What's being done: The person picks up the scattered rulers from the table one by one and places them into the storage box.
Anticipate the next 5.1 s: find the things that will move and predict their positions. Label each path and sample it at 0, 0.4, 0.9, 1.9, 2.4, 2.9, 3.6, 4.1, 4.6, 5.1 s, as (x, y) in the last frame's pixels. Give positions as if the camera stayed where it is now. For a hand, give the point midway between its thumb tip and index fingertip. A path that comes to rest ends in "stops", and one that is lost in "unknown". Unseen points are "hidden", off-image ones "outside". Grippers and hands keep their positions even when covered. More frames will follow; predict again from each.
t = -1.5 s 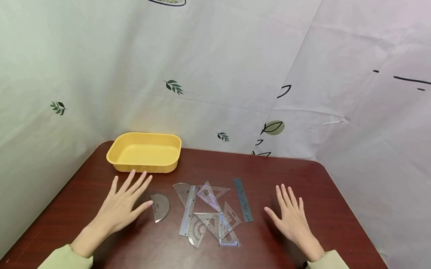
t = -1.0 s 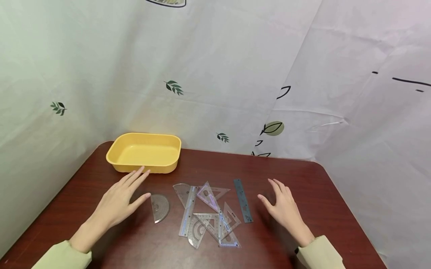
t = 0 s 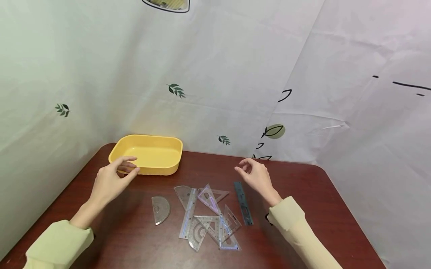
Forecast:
yellow storage box: (146, 155) (146, 155) (146, 155) (146, 155) (147, 155) (149, 159) (160, 163) (164, 166) (169, 170) (170, 170)
left hand: (131, 165) (126, 156) (118, 148) (109, 148) (107, 154) (109, 158) (121, 166) (125, 171) (130, 175) (131, 176)
right hand: (235, 168) (230, 168) (224, 166) (218, 171) (220, 175) (227, 180) (241, 191) (245, 201) stops

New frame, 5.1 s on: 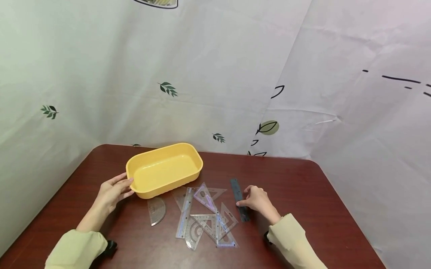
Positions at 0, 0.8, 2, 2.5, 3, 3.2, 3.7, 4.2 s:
teal straight ruler: (240, 200) (239, 199) (237, 182) (228, 169) (213, 162) (204, 160) (183, 158) (172, 157)
right hand: (239, 201) (237, 205) (234, 185) (226, 171) (209, 163) (200, 162) (180, 158) (168, 158)

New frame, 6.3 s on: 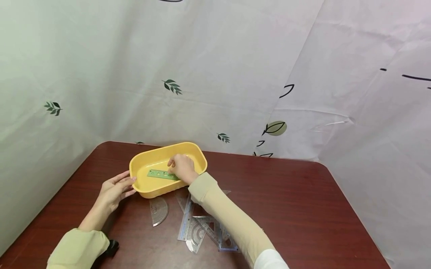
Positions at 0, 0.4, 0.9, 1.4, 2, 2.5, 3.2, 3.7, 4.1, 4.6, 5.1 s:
purple-tinted triangle ruler: (207, 199) (207, 199) (207, 199) (207, 199) (207, 199) (207, 199) (207, 199) (207, 197) (207, 196) (213, 186) (201, 173)
right hand: (163, 171) (168, 162) (181, 157) (194, 164) (202, 181) (202, 191) (202, 194) (201, 191) (202, 187) (207, 177) (195, 164)

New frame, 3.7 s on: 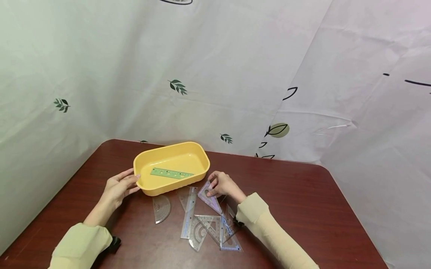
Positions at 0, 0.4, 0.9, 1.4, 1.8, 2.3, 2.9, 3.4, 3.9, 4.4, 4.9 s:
purple-tinted triangle ruler: (209, 197) (210, 195) (216, 186) (205, 173) (195, 168) (182, 163) (181, 161) (183, 165) (180, 169) stops
right hand: (204, 190) (205, 186) (210, 176) (199, 163) (190, 158) (181, 155) (182, 155) (182, 162) (180, 170) (181, 163) (179, 157)

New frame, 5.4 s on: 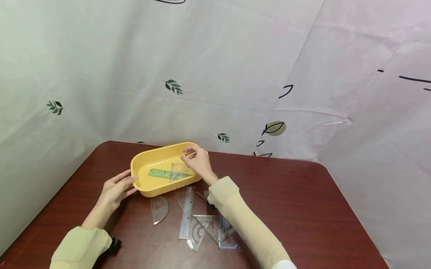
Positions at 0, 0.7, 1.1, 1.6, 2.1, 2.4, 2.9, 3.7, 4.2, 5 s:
clear triangle ruler: (211, 223) (211, 223) (211, 223) (211, 223) (210, 224) (210, 223) (210, 223) (210, 222) (210, 220) (202, 196)
right hand: (177, 155) (175, 175) (184, 195) (196, 219) (204, 226) (204, 228) (204, 229) (203, 225) (203, 218) (194, 193)

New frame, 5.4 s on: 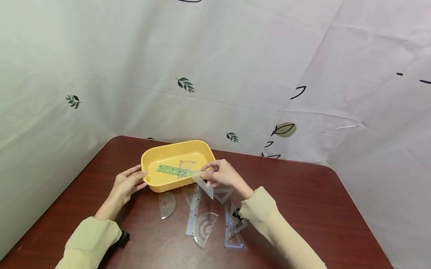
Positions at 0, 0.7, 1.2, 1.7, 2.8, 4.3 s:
clear triangle ruler: (203, 180) (196, 166) (192, 160) (189, 159) (188, 168) (187, 168)
right hand: (197, 175) (190, 161) (189, 157) (185, 158) (182, 171) (189, 158)

